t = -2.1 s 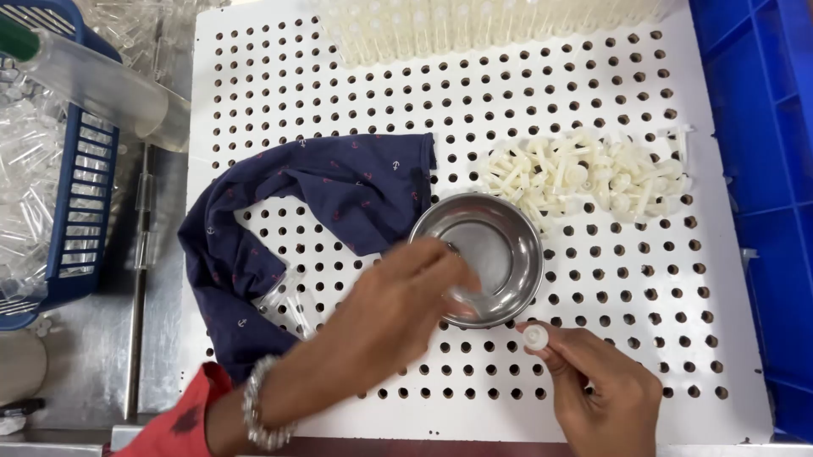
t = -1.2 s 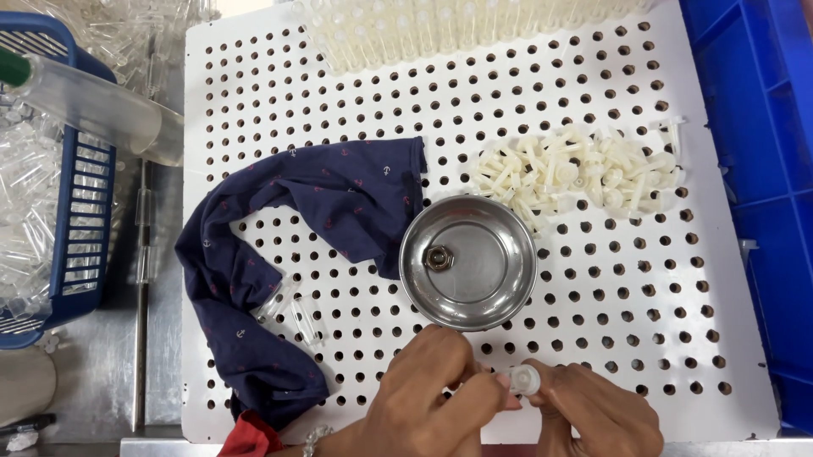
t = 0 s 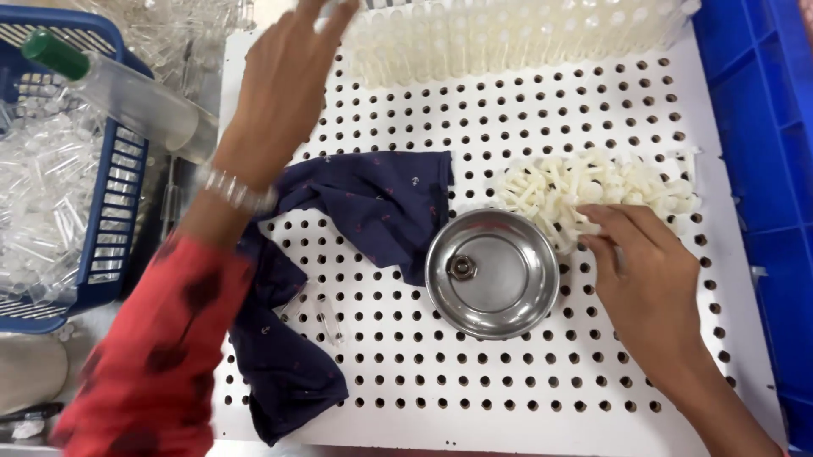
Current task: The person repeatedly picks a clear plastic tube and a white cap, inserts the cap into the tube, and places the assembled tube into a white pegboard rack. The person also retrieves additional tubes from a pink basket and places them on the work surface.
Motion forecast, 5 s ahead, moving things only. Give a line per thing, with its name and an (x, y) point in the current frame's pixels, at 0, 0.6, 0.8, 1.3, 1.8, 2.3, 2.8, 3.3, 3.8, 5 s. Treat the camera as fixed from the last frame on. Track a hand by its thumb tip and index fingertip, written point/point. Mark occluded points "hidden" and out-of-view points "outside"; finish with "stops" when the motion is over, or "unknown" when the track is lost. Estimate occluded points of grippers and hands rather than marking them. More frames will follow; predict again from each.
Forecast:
clear plastic tube: hidden hidden hidden hidden (503, 354) (505, 412) hidden hidden hidden hidden
white plastic cap: hidden (671, 303) (626, 349) (648, 326) (528, 357) (516, 421) hidden hidden hidden hidden
clear plastic tube: hidden hidden hidden hidden hidden hidden hidden hidden (319, 268) (540, 364)
white plastic cap: hidden hidden hidden hidden hidden hidden hidden (577, 248) (669, 279) (578, 371)
left hand: (309, 52)/(347, 14) (367, 249)/(372, 230) (389, 205)/(401, 198) (455, 279)/(521, 266) (505, 380)/(487, 354) (468, 422)/(476, 422) (343, 65)/(351, 52) (342, 73)/(349, 38) (338, 289)/(328, 266) (543, 383)/(522, 354)
right hand: (586, 240)/(582, 212) (655, 302)/(646, 284) (619, 344)/(615, 331) (659, 336)/(673, 326) (542, 361)/(537, 337) (513, 423)/(529, 446) (581, 271)/(573, 259) (576, 256)/(569, 233) (653, 295)/(674, 273) (581, 375)/(583, 353)

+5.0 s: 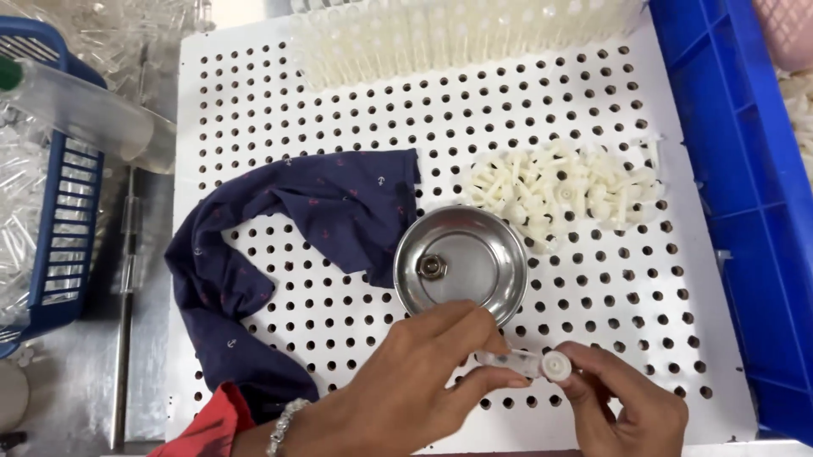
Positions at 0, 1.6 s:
left hand: (513, 382)/(493, 354) (278, 18)/(279, 6)
right hand: (558, 370)/(560, 348) (546, 243)/(547, 230)

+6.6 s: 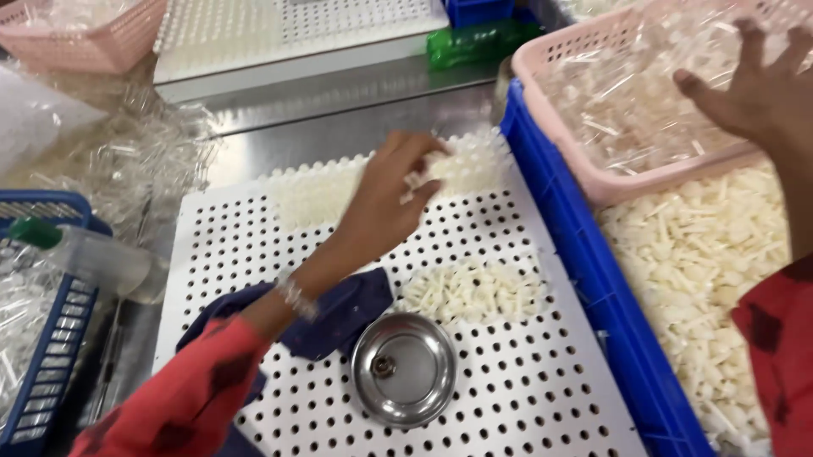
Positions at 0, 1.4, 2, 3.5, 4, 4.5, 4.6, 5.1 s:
navy patterned cloth: (248, 305) (248, 305) (248, 305) (248, 305) (248, 305) (210, 301) (208, 302) (226, 322)
bunch of clear plastic tubes: hidden (699, 70) (725, 40) (163, 386) (226, 344) (228, 362) (228, 362) (237, 344)
left hand: (447, 183)/(447, 156) (678, 18)/(652, 35) outside/(713, 7) outside/(201, 451) (278, 419)/(279, 388) outside/(144, 451) outside/(134, 456) outside
right hand: (684, 82)/(758, 26) (746, 0)/(714, 29) outside (189, 323)/(197, 282) (534, 133)/(528, 126) unknown

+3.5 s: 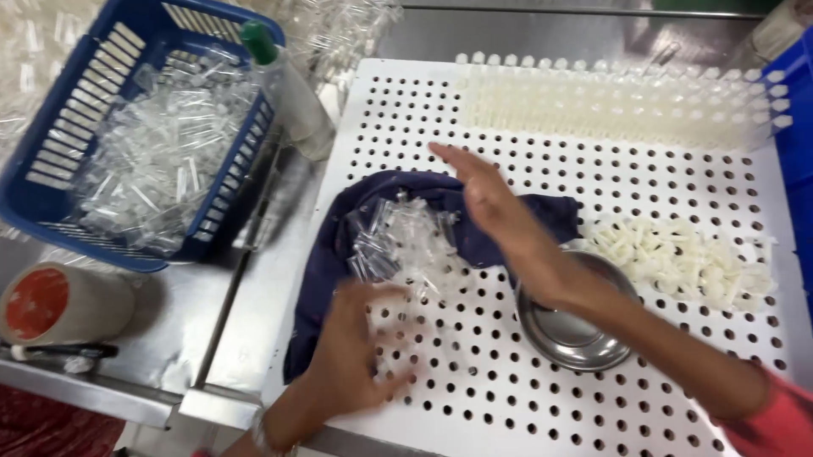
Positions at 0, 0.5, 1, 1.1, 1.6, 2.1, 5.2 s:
navy patterned cloth: (375, 188) (375, 188) (353, 186) (351, 186) (362, 210) (364, 204) (430, 163)
bunch of clear plastic tubes: (406, 248) (408, 229) (392, 247) (392, 247) (404, 233) stops
left hand: (415, 361)/(416, 320) (445, 315)/(457, 287) (319, 329)/(317, 300) (308, 323)/(310, 302) (279, 352)/(294, 335) (321, 411)/(317, 386) outside
right hand: (481, 190)/(439, 155) (807, 96)/(796, 86) unknown

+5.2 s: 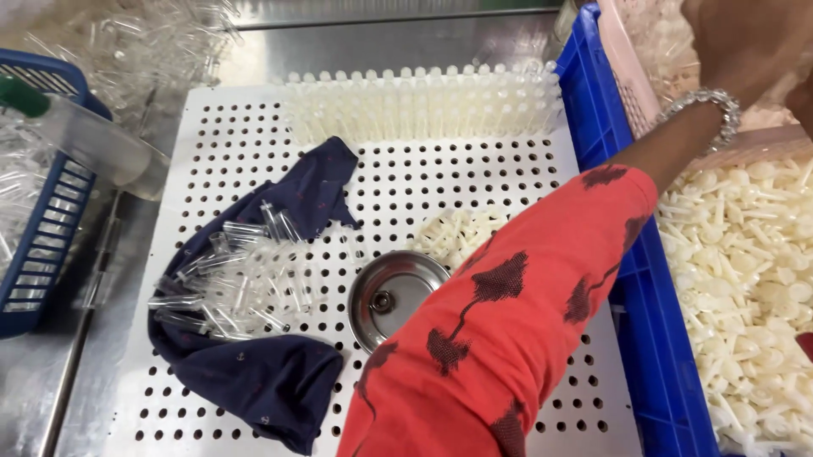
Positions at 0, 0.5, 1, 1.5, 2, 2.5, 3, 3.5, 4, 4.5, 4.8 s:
clear plastic tube: hidden hidden hidden hidden hidden hidden hidden hidden (397, 198) (399, 189) (410, 230)
white plastic cap: hidden hidden hidden hidden hidden hidden hidden hidden (554, 345) (535, 379) (545, 366)
bunch of clear plastic tubes: (788, 83) (551, 99) (315, 115) (230, 264) (240, 257) stops
steel bowl: (401, 302) (401, 302) (401, 302) (401, 302) (401, 302) (401, 302) (401, 302) (415, 292) (430, 306) stops

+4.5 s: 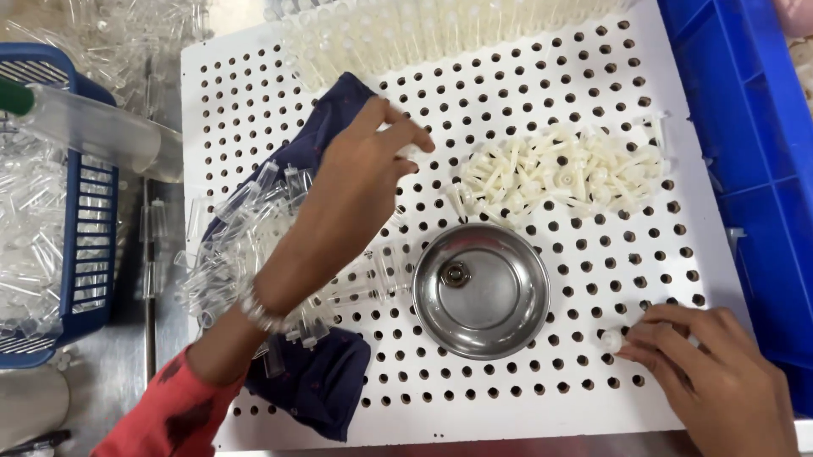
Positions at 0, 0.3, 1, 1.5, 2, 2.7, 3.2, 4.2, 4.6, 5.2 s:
clear plastic tube: (409, 151) (434, 204) (503, 354) (478, 412) hidden hidden hidden hidden hidden hidden
white plastic cap: (614, 340) (626, 326) (535, 352) (506, 412) hidden hidden hidden hidden hidden hidden
clear plastic tube: hidden hidden hidden hidden hidden hidden hidden (498, 343) (497, 373) hidden
white plastic cap: hidden hidden hidden hidden hidden hidden (632, 272) (544, 349) (514, 391) hidden
left hand: (405, 163)/(424, 151) (470, 313)/(521, 288) (513, 371)/(484, 355) (454, 406)/(454, 405) (227, 36)/(239, 27) (410, 202)/(412, 182) (467, 325)/(518, 306) (509, 366)/(483, 338) (464, 365)/(466, 375) (204, 40)/(209, 32)
right hand: (631, 354)/(642, 336) (632, 336)/(626, 325) (558, 358)/(544, 327) (518, 416)/(516, 434) (553, 210)/(554, 184) (555, 210)/(528, 191) (623, 297)/(608, 277) (563, 356)/(549, 336) (529, 394)/(530, 403) (556, 212)/(553, 182)

